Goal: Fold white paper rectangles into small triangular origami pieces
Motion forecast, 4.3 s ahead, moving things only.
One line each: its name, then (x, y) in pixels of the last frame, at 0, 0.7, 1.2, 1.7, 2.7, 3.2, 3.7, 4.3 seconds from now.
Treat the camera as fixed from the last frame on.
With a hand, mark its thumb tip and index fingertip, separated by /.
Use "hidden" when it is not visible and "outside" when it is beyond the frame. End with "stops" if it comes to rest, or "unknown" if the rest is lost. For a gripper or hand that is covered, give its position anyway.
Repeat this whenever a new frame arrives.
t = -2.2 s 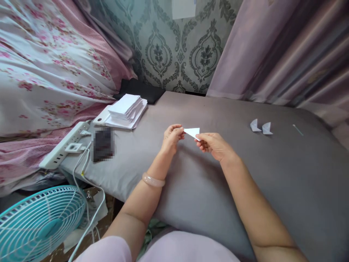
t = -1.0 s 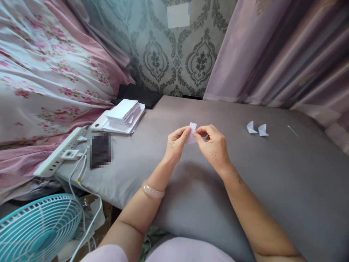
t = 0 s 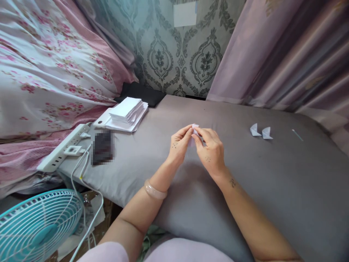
folded white origami paper: (194, 133) (195, 135) (196, 142) (196, 144) (195, 147) (192, 147) (193, 147) (198, 142)
left hand: (194, 130)/(196, 126) (196, 132)/(197, 127) (199, 134)/(202, 130) (198, 133)/(198, 132) (198, 132)/(199, 133) (195, 131)/(196, 132) (196, 131)/(195, 131) (200, 134)/(199, 134)
right hand: (196, 135)/(192, 128) (198, 134)/(194, 128) (201, 133)/(196, 133) (201, 133)/(198, 132) (200, 134)/(196, 134) (195, 135)/(194, 141) (195, 133)/(195, 132) (197, 133)/(196, 132)

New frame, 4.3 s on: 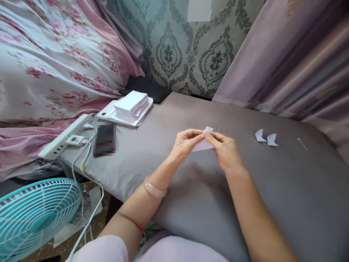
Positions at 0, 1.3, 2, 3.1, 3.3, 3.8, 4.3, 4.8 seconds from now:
folded white origami paper: (204, 143) (200, 148) (195, 146) (199, 149) (197, 149) (207, 143) (209, 143) (206, 144)
left hand: (208, 135)/(206, 135) (202, 132)/(201, 136) (198, 129)/(197, 130) (202, 134)/(199, 137) (201, 134)/(198, 137) (203, 135)/(201, 138) (208, 140)/(206, 141) (205, 144)/(205, 142)
right hand: (205, 133)/(203, 132) (203, 134)/(202, 134) (205, 140)/(195, 130) (200, 136)/(199, 137) (198, 137)/(197, 138) (207, 135)/(207, 136) (211, 134)/(209, 137) (206, 135)/(206, 137)

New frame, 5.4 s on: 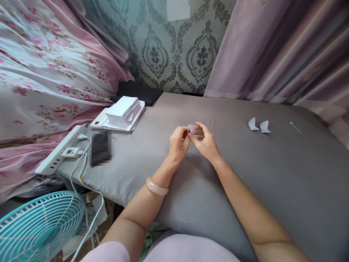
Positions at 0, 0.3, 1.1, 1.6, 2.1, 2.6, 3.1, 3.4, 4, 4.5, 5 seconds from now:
folded white origami paper: (192, 129) (195, 132) (192, 133) (190, 134) (189, 136) (193, 140) (194, 138) (191, 139) (194, 145) stops
left hand: (187, 134)/(190, 131) (192, 136)/(194, 133) (192, 134)/(195, 129) (187, 132)/(192, 128) (189, 129)/(189, 128) (196, 132)/(193, 134) (192, 133)/(190, 136) (190, 133)/(188, 138) (191, 140)/(189, 146) (190, 143)/(186, 145) (191, 143)/(187, 144)
right hand: (189, 134)/(194, 123) (194, 136)/(197, 123) (197, 134)/(192, 125) (197, 137)/(190, 126) (199, 132)/(193, 126) (195, 131)/(195, 132) (195, 130)/(194, 134) (191, 137)/(190, 141) (194, 142)/(196, 147) (197, 145)/(202, 151) (195, 157)/(191, 149)

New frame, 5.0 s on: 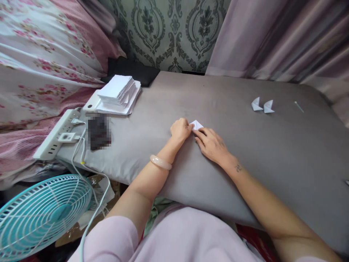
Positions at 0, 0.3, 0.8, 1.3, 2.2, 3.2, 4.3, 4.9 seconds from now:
folded white origami paper: (196, 126) (197, 126) (196, 127) (196, 126) (196, 125) (195, 127) (199, 118) (199, 125)
left hand: (192, 125)/(188, 127) (191, 124)/(187, 127) (189, 124)/(187, 126) (192, 135)/(196, 132) (198, 139)/(198, 130) (192, 128)/(190, 125) (195, 121)/(194, 123) (197, 131)/(196, 132)
right hand: (197, 138)/(193, 131) (196, 139)/(194, 133) (198, 137)/(194, 133) (200, 136)/(195, 132) (202, 135)/(196, 127) (200, 127)/(197, 122) (202, 119)/(204, 117) (202, 124)/(203, 123)

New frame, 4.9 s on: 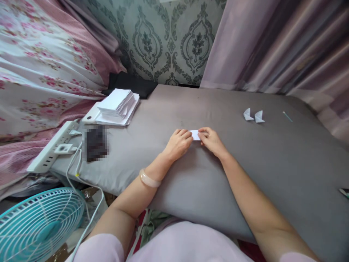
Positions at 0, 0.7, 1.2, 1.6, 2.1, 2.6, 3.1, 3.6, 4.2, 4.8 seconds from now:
right hand: (197, 134)/(198, 133) (196, 138)/(192, 137) (200, 140)/(192, 140) (200, 145)/(195, 140) (196, 144)/(194, 139) (198, 140)/(195, 140) (198, 139)/(195, 140) (199, 136)/(198, 138) (198, 136)/(200, 140) (198, 136)/(201, 140)

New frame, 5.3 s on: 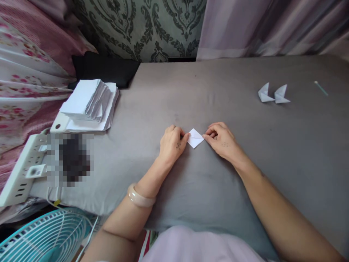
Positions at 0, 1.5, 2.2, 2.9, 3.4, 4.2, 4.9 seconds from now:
left hand: (188, 135)/(184, 139) (188, 132)/(184, 137) (183, 135)/(181, 139) (186, 145)/(191, 142) (188, 146)/(192, 143) (189, 145)/(194, 142) (192, 136)/(196, 128)
right hand: (204, 134)/(206, 135) (191, 147)/(191, 138) (192, 146)/(191, 140) (196, 145)/(191, 142) (200, 147)/(193, 140) (215, 145)/(202, 132) (212, 146)/(199, 137)

